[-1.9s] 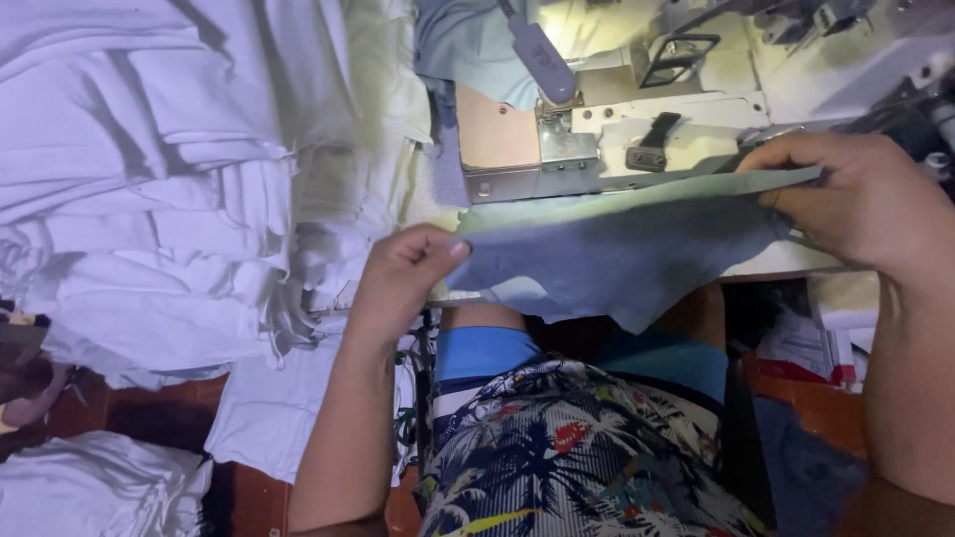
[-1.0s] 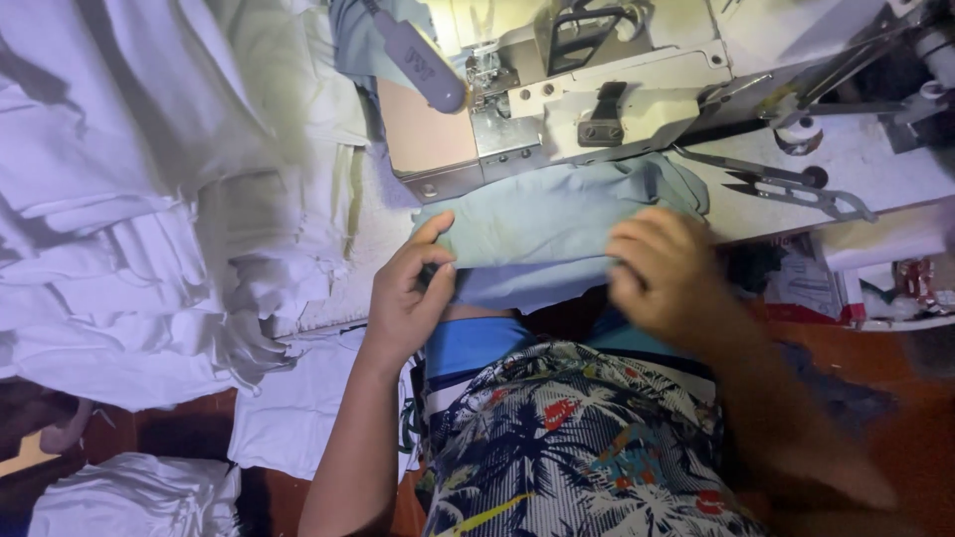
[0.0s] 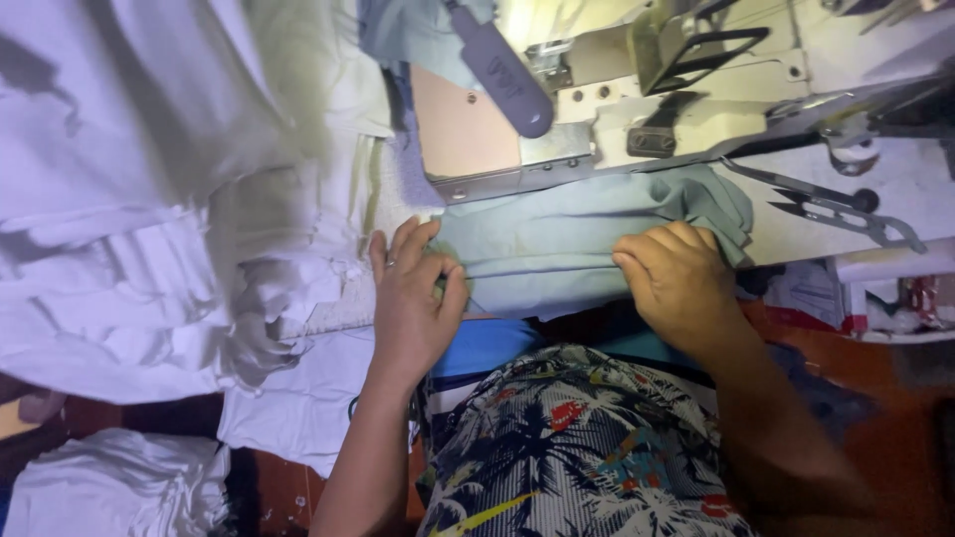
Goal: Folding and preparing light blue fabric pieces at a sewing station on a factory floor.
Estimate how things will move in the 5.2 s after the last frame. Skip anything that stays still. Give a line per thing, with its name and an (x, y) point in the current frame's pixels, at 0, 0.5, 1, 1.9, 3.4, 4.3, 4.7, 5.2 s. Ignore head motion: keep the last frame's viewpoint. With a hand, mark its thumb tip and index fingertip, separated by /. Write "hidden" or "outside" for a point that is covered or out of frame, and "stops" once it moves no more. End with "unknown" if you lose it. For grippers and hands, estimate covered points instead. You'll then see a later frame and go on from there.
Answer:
light blue fabric piece: (575, 239) (568, 239) (569, 255) (536, 311) (576, 250) (551, 241) (519, 198) (503, 177)
left hand: (461, 270)/(455, 276) (457, 273)/(464, 270) (436, 268)/(440, 263) (525, 119)/(533, 134) (626, 160)/(573, 98) (524, 151)/(512, 120) (469, 99)/(468, 76) (471, 226)/(463, 187)
right hand: (620, 256)/(615, 250) (617, 264)/(607, 256) (607, 270)/(596, 268) (562, 317)/(549, 318) (593, 286)/(579, 285) (582, 322)/(581, 327) (571, 298)/(555, 294) (534, 270)/(533, 264)

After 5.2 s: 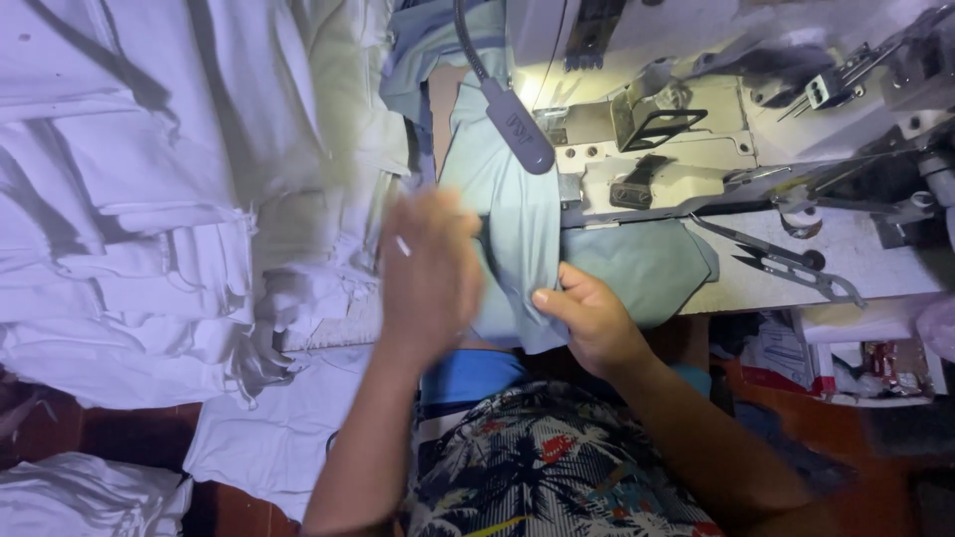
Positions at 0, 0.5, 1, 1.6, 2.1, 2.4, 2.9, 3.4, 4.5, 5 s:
light blue fabric piece: (504, 209) (516, 224) (514, 234) (511, 230) (509, 246) (516, 233) (517, 208) (494, 158) (453, 88) (453, 88)
light blue fabric piece: (619, 265) (619, 265) (619, 265) (619, 265) (619, 265) (619, 265) (619, 265) (619, 265) (565, 287) (559, 285)
left hand: (474, 247)/(471, 213) (513, 320)/(523, 279) (542, 349)/(547, 328) (536, 353)/(542, 335) (547, 378)/(548, 360) (519, 233)/(492, 214) (510, 196)/(481, 155) (474, 113)/(463, 94) (438, 251)/(434, 255) (442, 261)/(436, 259)
right hand: (526, 290)/(525, 285) (562, 323)/(557, 342) (560, 341)/(555, 388) (557, 344)/(565, 363) (544, 346)/(541, 320) (546, 384)/(529, 372) (563, 330)/(545, 320) (550, 219)/(539, 212) (700, 250)/(698, 242) (677, 232)/(688, 226)

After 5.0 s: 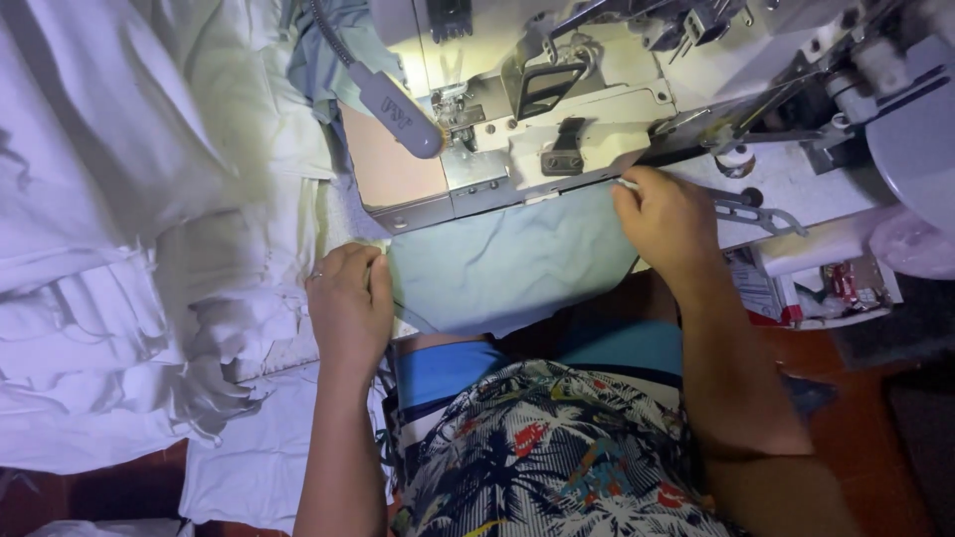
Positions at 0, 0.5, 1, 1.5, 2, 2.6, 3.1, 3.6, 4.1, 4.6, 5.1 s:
light blue fabric piece: (510, 261) (505, 260) (508, 264) (513, 302) (515, 257) (525, 246) (494, 256) (485, 248) (490, 243) (482, 253) (409, 345)
left hand: (384, 257)/(380, 256) (400, 264)/(381, 256) (398, 267)/(378, 247) (388, 291)/(401, 260) (339, 221)/(359, 205) (428, 291)/(437, 280) (413, 299)/(412, 294) (407, 286)/(403, 293) (407, 282)/(400, 290) (427, 301)/(409, 279) (294, 202)/(289, 217)
right hand: (616, 189)/(625, 180) (614, 193)/(626, 183) (656, 211)/(652, 205) (683, 310)/(683, 303) (739, 172)/(744, 163) (622, 263)/(612, 258) (540, 276)/(540, 274) (539, 259)/(543, 257) (539, 252)/(542, 256) (531, 267)/(533, 264) (452, 338)/(435, 343)

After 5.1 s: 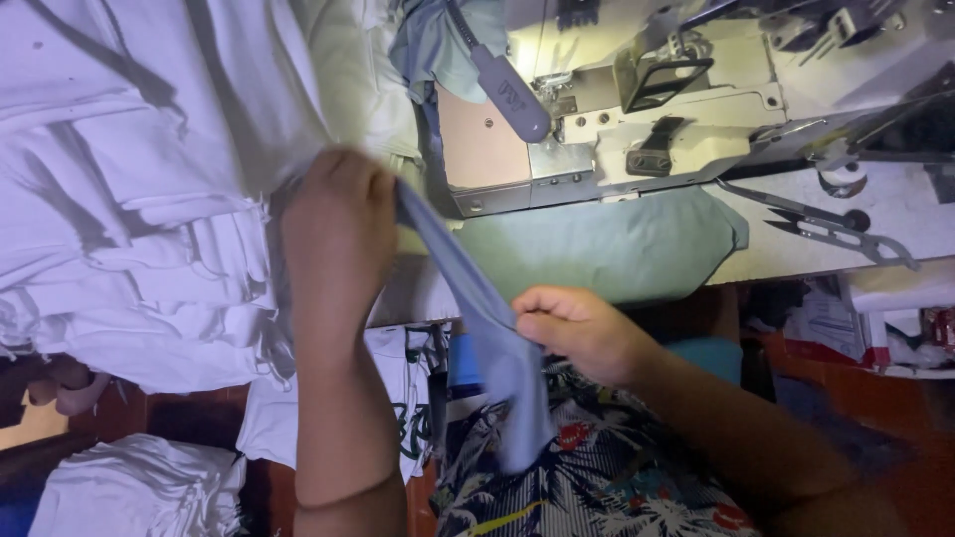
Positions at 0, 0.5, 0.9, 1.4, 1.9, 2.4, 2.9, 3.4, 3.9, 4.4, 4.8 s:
light blue fabric piece: (489, 321) (540, 266) (562, 263) (578, 245) (578, 226) (579, 231) (562, 225) (529, 201) (527, 188) (515, 189) (513, 187)
left hand: (387, 175)/(380, 189) (538, 130)/(537, 133) (589, 184)/(550, 148) (628, 202)/(571, 151) (615, 170)/(564, 120) (612, 162)/(567, 117) (540, 150)/(536, 119) (478, 99)/(483, 80) (493, 209)/(504, 179) (539, 268)/(545, 234) (557, 288)/(558, 276)
right hand: (517, 324)/(499, 326) (568, 307)/(560, 310) (568, 295)/(559, 295) (595, 302)/(574, 297) (594, 272)/(574, 277) (592, 274)/(590, 273) (583, 305)/(585, 315) (572, 266)/(562, 270) (547, 252)/(544, 253) (567, 284)/(590, 308) (574, 287)/(577, 309)

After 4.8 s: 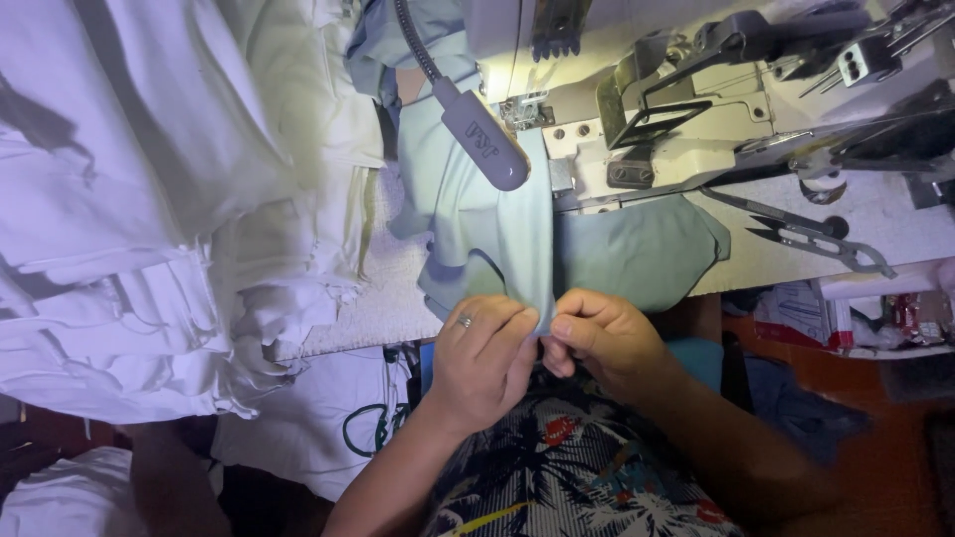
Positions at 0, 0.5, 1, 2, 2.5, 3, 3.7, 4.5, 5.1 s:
light blue fabric piece: (485, 216) (483, 213) (493, 223) (459, 89) (465, 63) (461, 62) (405, 64) stops
light blue fabric piece: (619, 251) (619, 251) (619, 251) (619, 251) (619, 251) (619, 251) (619, 251) (577, 273) (587, 272)
left hand: (535, 329)/(536, 315) (537, 348)/(543, 327) (503, 236)/(476, 204) (464, 74)/(437, 44) (447, 37)/(438, 26) (437, 38)/outside (360, 188)/(356, 154) (410, 305)/(423, 296) (444, 297)/(451, 307)
right hand: (552, 322)/(556, 344) (551, 321)/(562, 279) (552, 391)/(535, 373) (536, 175)/(520, 179) (545, 202)/(529, 155) (491, 293)/(489, 282) (492, 284)/(486, 279) (472, 292)/(465, 298) (485, 287)/(475, 292)

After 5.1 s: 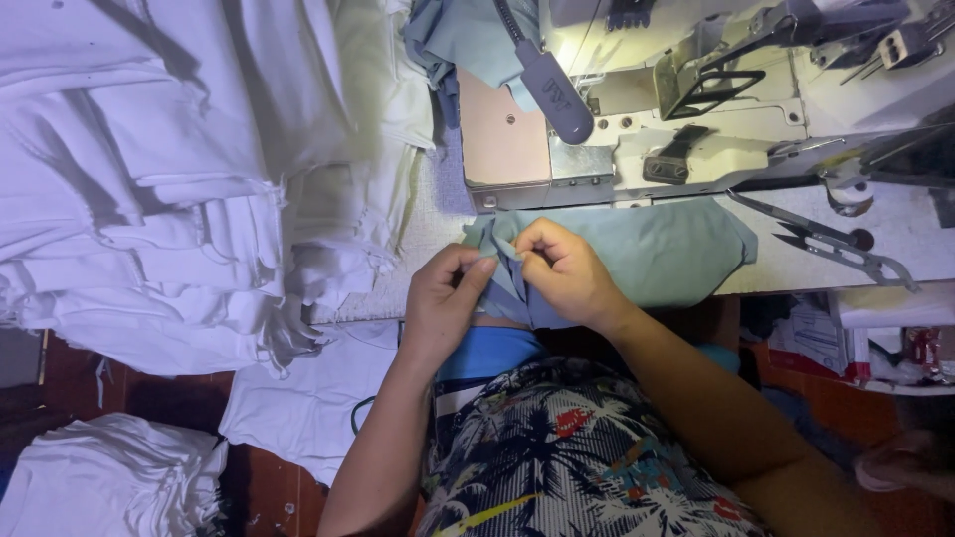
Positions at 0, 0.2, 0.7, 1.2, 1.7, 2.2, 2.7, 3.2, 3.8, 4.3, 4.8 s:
light blue fabric piece: (619, 257) (621, 257) (611, 260) (602, 263) (664, 259) (920, 294) (814, 363) (656, 279) (663, 203) (632, 251) (602, 248)
left hand: (489, 258)/(493, 269) (468, 262)/(459, 251) (496, 229)/(491, 230) (498, 242)/(508, 234) (665, 325)/(664, 328) (657, 345)/(644, 288) (672, 340)/(674, 260) (466, 263)/(480, 281) (488, 245)/(498, 232) (514, 278)/(523, 270) (486, 277)/(487, 277)
right hand: (525, 257)/(516, 259) (536, 250)/(531, 254) (607, 267)/(602, 258) (688, 244)/(698, 224) (629, 334)/(643, 289) outside (854, 303)/(832, 277) (822, 225)/(791, 208) (846, 232)/(844, 202) (646, 303)/(643, 281) (619, 285)/(619, 283)

